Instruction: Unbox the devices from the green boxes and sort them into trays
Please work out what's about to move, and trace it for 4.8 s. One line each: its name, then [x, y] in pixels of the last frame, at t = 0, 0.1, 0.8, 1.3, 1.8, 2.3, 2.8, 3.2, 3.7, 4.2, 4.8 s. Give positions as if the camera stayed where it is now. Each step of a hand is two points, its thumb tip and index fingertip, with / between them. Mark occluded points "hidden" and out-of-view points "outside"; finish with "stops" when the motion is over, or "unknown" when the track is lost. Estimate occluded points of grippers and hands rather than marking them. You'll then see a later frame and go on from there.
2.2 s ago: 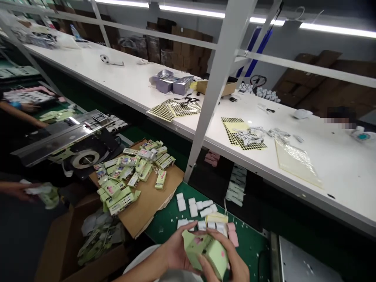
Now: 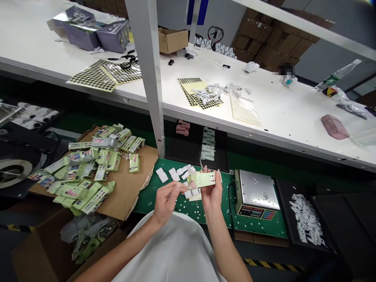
green product box: [203, 179] [205, 177] [188, 186] [192, 178] [209, 174] [193, 179] [71, 253] hidden hidden hidden hidden
pink handheld fan: hidden hidden hidden [172, 196] [167, 191] [147, 208] outside outside [94, 258] [88, 254] [126, 216]
bagged white cable: hidden hidden hidden hidden [177, 180] [154, 197] [99, 277] [67, 278] [65, 276] hidden hidden
translucent protective sleeve: hidden hidden hidden [171, 197] [164, 193] [144, 211] outside outside [92, 264] [84, 262] [123, 218]
left hand: [184, 188]/[190, 195] [183, 184]/[189, 191] [178, 172]/[183, 174] [175, 183]/[178, 180] [165, 185]/[169, 177] [143, 203]/[147, 196] outside outside outside outside [106, 221]/[113, 230]
right hand: [218, 170]/[214, 172] [221, 168]/[218, 169] [175, 187]/[182, 177] [204, 164]/[205, 161] [219, 164]/[215, 166] [199, 171]/[196, 172] [88, 224]/[86, 231] outside/[61, 271] [86, 251]/[90, 241] [86, 243]/[92, 232] [134, 205]/[137, 200]

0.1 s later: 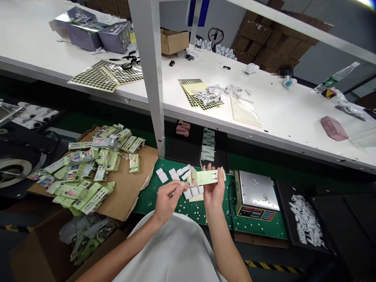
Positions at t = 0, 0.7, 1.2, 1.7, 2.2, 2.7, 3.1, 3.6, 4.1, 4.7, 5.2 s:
green product box: [205, 178] [189, 186] [193, 179] [209, 174] [193, 180] [71, 253] hidden hidden hidden hidden hidden
pink handheld fan: hidden hidden [172, 197] [167, 191] [147, 209] outside outside [94, 258] [87, 254] [126, 216] [145, 210]
bagged white cable: hidden hidden hidden [178, 180] [154, 197] [98, 277] [66, 278] [64, 276] hidden hidden hidden
translucent protective sleeve: hidden hidden [171, 197] [164, 193] [145, 211] outside outside [92, 264] [84, 262] [123, 218] [142, 212]
left hand: [184, 184]/[189, 191] [178, 173]/[184, 175] [175, 183]/[179, 180] [166, 185]/[169, 178] [144, 203]/[147, 196] outside outside outside outside [107, 221]/[113, 230] [128, 209]/[130, 219]
right hand: [221, 169]/[218, 169] [176, 187]/[183, 177] [204, 164]/[206, 162] [219, 165]/[215, 166] [200, 172]/[196, 172] [88, 224]/[85, 231] outside/[60, 271] [86, 251]/[90, 241] [86, 243]/[92, 232] [134, 205]/[138, 200] [157, 196]/[156, 195]

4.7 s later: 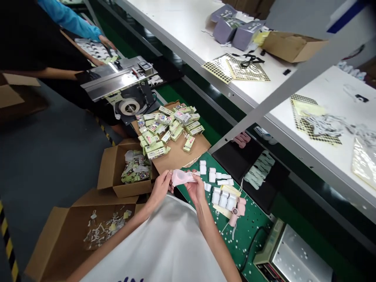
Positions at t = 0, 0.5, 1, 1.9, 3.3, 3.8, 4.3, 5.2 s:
green product box: [189, 143] [189, 143] [189, 143] [189, 143] [189, 143] [189, 143] [189, 143] [209, 173]
pink handheld fan: [184, 178] [199, 185] [198, 190] [203, 179] [217, 177] [241, 146] [240, 141] [242, 143]
translucent protective sleeve: [182, 178] [196, 184] [196, 188] [199, 177] hidden hidden hidden hidden
left hand: [175, 172]/[173, 181] [194, 176]/[190, 183] [206, 181]/[194, 185] [203, 172]/[194, 178] unknown
right hand: [191, 175]/[193, 173] [208, 180]/[206, 179] [201, 178]/[196, 180] [209, 173]/[205, 182] [223, 178]/[223, 180] [248, 146]/[246, 147] [240, 142]/[240, 142] [218, 173]/[224, 161]

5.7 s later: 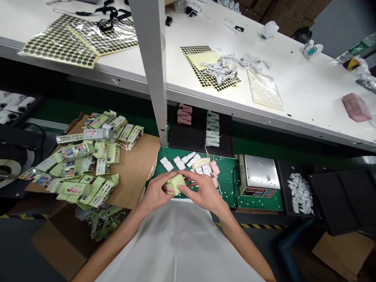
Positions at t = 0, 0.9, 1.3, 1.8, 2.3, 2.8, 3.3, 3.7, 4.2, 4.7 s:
green product box: [176, 185] [178, 181] [174, 183] [155, 186] [135, 154] stops
green product box: [103, 193] [103, 193] [103, 193] [102, 195] [132, 190] [157, 186] [166, 182] [173, 184] [186, 176] [183, 174]
mint green handheld fan: hidden hidden hidden hidden hidden hidden hidden hidden [193, 172] [202, 168]
left hand: [175, 187]/[179, 174] [177, 191]/[175, 174] [171, 193]/[167, 177] [111, 200]/[111, 195] [124, 197]/[123, 194] [152, 192]/[152, 181] [162, 188]/[165, 179] [165, 190]/[170, 180] [186, 184]/[191, 177] [182, 178]/[190, 171]
right hand: [181, 186]/[175, 172] [189, 182]/[185, 180] [184, 183]/[182, 182] [154, 182]/[154, 182] [138, 189]/[138, 186] [164, 185]/[159, 183] [178, 180]/[174, 187] [180, 179]/[178, 177] [194, 166]/[187, 172] [210, 160]/[207, 159]

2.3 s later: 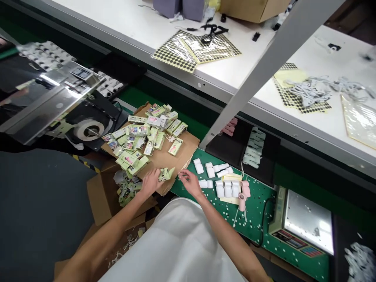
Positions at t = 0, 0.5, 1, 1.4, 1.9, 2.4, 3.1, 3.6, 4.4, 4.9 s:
green product box: [165, 175] [190, 181] [201, 181] [206, 186] [222, 184] [221, 180] [198, 191] [119, 209] hidden hidden
mint green handheld fan: hidden hidden hidden hidden [230, 182] [240, 182] [246, 183] [218, 184] [214, 187] [214, 185]
translucent protective sleeve: hidden hidden hidden hidden hidden [239, 182] [246, 183] [216, 184] [205, 190] [180, 188]
left hand: [162, 179]/[161, 175] [187, 184]/[189, 174] [197, 184]/[200, 177] [200, 188]/[204, 180] [224, 192]/[228, 187] [220, 184]/[229, 181] [206, 201]/[202, 180] [126, 195]/[128, 195] [201, 184]/[199, 187] [170, 186]/[170, 186]
right hand: [178, 176]/[178, 174] [202, 183]/[199, 179] [217, 184]/[211, 189] [214, 183]/[213, 181] [230, 176]/[221, 179] [252, 178]/[247, 175] [254, 181]/[253, 179] [227, 179]/[226, 179] [222, 185]/[222, 175] [224, 185]/[227, 178]

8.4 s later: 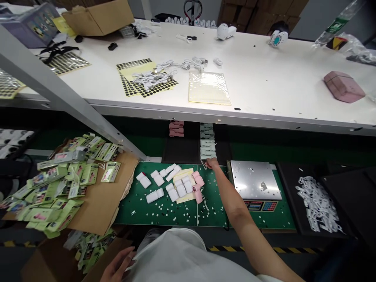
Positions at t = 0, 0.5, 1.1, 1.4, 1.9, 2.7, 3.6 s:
left hand: [131, 252]/[132, 250] [114, 260]/[121, 258] [109, 270]/[117, 267] [113, 267]/[119, 265] [117, 261]/[122, 260] [119, 266]/[121, 264] [77, 195]/[76, 194]
right hand: [206, 157]/[207, 158] [200, 165]/[204, 164] unknown

